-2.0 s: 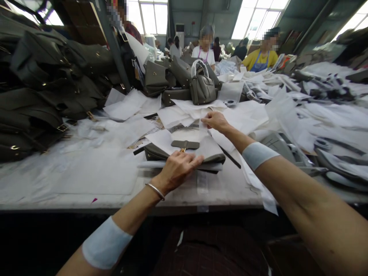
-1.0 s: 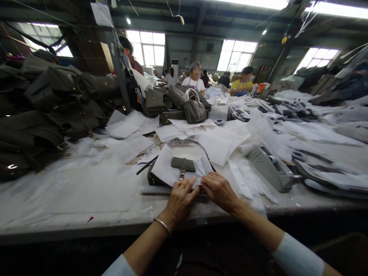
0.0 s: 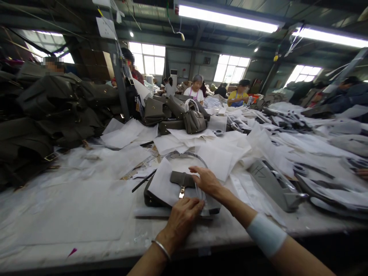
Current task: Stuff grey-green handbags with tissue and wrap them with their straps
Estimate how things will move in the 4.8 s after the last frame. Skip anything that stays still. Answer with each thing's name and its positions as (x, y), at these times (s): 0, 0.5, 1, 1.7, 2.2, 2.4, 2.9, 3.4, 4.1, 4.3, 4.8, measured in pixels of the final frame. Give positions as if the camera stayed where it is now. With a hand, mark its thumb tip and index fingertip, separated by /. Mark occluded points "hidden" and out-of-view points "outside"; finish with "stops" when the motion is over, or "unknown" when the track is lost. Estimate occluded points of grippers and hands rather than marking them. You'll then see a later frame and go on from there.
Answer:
translucent wrapping strip: (200, 189) (202, 192) (206, 185) (203, 194) (205, 208) (205, 208) (208, 221) (206, 192) (204, 197) (205, 192) (206, 187)
left hand: (200, 209)/(204, 202) (199, 208)/(204, 201) (200, 210)/(204, 206) (202, 219)/(209, 212) (204, 216)/(209, 209) (205, 211)/(209, 205) (205, 208)/(209, 203) (203, 210)/(204, 203) (198, 205)/(203, 208) (200, 203)/(201, 206) (200, 195)/(201, 198)
right hand: (195, 178)/(190, 173) (199, 179)/(198, 182) (204, 205)/(198, 204) (224, 253)/(218, 242) (209, 242)/(204, 241) (213, 241)/(209, 245) (218, 259)/(220, 271) (207, 192)/(208, 199) (208, 212)/(206, 200) (208, 204)/(206, 200) (205, 191)/(206, 198)

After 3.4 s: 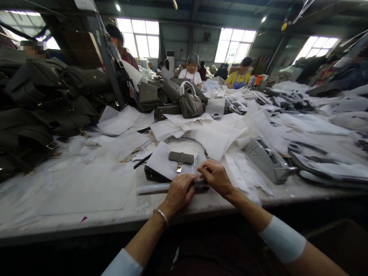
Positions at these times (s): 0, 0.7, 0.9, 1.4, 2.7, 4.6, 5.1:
left hand: (196, 184)/(198, 178) (191, 181)/(197, 182) (194, 178)/(195, 181) (194, 172)/(194, 175) (202, 186)/(200, 179) (199, 186)/(202, 178) (197, 186)/(202, 178)
right hand: (199, 168)/(200, 175) (200, 185)/(199, 175) (200, 179)/(199, 176) (199, 169)/(200, 175) (199, 170)/(198, 172) (283, 172)/(285, 176) (199, 171)/(198, 172)

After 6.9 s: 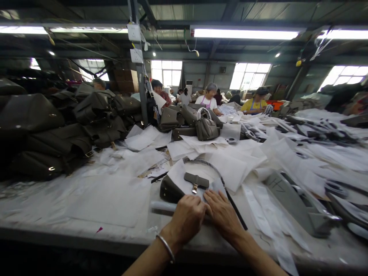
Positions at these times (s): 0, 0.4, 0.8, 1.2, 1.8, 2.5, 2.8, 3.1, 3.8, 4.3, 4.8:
grey-green handbag with tissue-covered flap: (193, 189) (195, 187) (200, 193) (201, 195) (202, 194) (200, 196) (200, 196) (200, 195) (201, 195) (201, 195) (201, 191)
translucent wrapping strip: (213, 189) (217, 184) (219, 194) stops
tissue-wrapped folded strap: (168, 207) (168, 207) (168, 207) (168, 207) (181, 225) (178, 236) (176, 238) (177, 237) (181, 238) (184, 231) hidden
left hand: (203, 206)/(205, 206) (184, 186)/(180, 180) (188, 191)/(183, 191) (184, 185)/(183, 185) (181, 197)/(184, 189) (167, 214)/(181, 205) (181, 183)/(184, 183) (181, 181)/(181, 181) (185, 189)/(184, 184) (178, 218)/(186, 205) (176, 212)/(182, 205)
right hand: (205, 202)/(202, 195) (211, 197)/(206, 191) (192, 198)/(186, 191) (191, 202)/(185, 196) (184, 213)/(183, 201) (180, 231)/(176, 203) (179, 237)/(175, 205) (178, 238)/(175, 204) (178, 239)/(175, 202) (187, 235)/(178, 205) (191, 218)/(181, 202)

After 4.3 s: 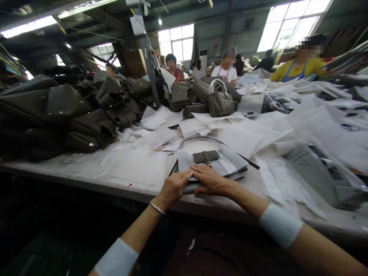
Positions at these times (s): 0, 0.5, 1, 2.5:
grey-green handbag with tissue-covered flap: (209, 165) (209, 161) (206, 160) (206, 157)
left hand: (187, 180)/(195, 171) (186, 176)/(191, 171) (185, 177)/(189, 169) (182, 170)/(190, 160)
right hand: (196, 194)/(189, 172) (200, 182)/(191, 170) (201, 172)/(192, 168) (195, 166)/(188, 159)

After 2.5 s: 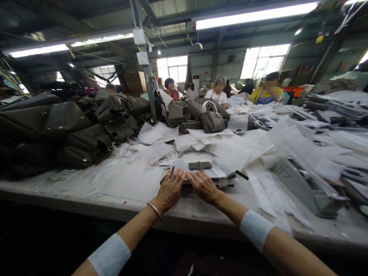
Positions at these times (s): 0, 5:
white tissue sheet: (232, 154) (225, 144)
left hand: (179, 184)/(186, 174) (171, 188)/(178, 177)
right hand: (192, 180)/(185, 174) (237, 164)/(236, 158)

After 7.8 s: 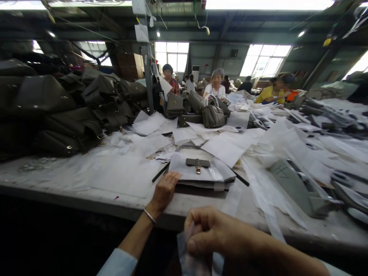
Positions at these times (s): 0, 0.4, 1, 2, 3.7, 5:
grey-green handbag with tissue-covered flap: (200, 170) (197, 173) (195, 169) (195, 169) (202, 166) (205, 149)
translucent wrapping strip: (193, 249) (165, 192) (184, 181) (182, 181) (183, 175) (177, 156)
left hand: (171, 183)/(181, 175) (175, 180)/(178, 175) (172, 179)/(177, 172) (172, 179)/(179, 172) (177, 169)/(186, 164) (180, 151)/(181, 146)
right hand: (189, 248)/(191, 236) (178, 149)/(183, 147) (185, 145)/(187, 144) (188, 144)/(188, 143) (185, 142)/(187, 144) unknown

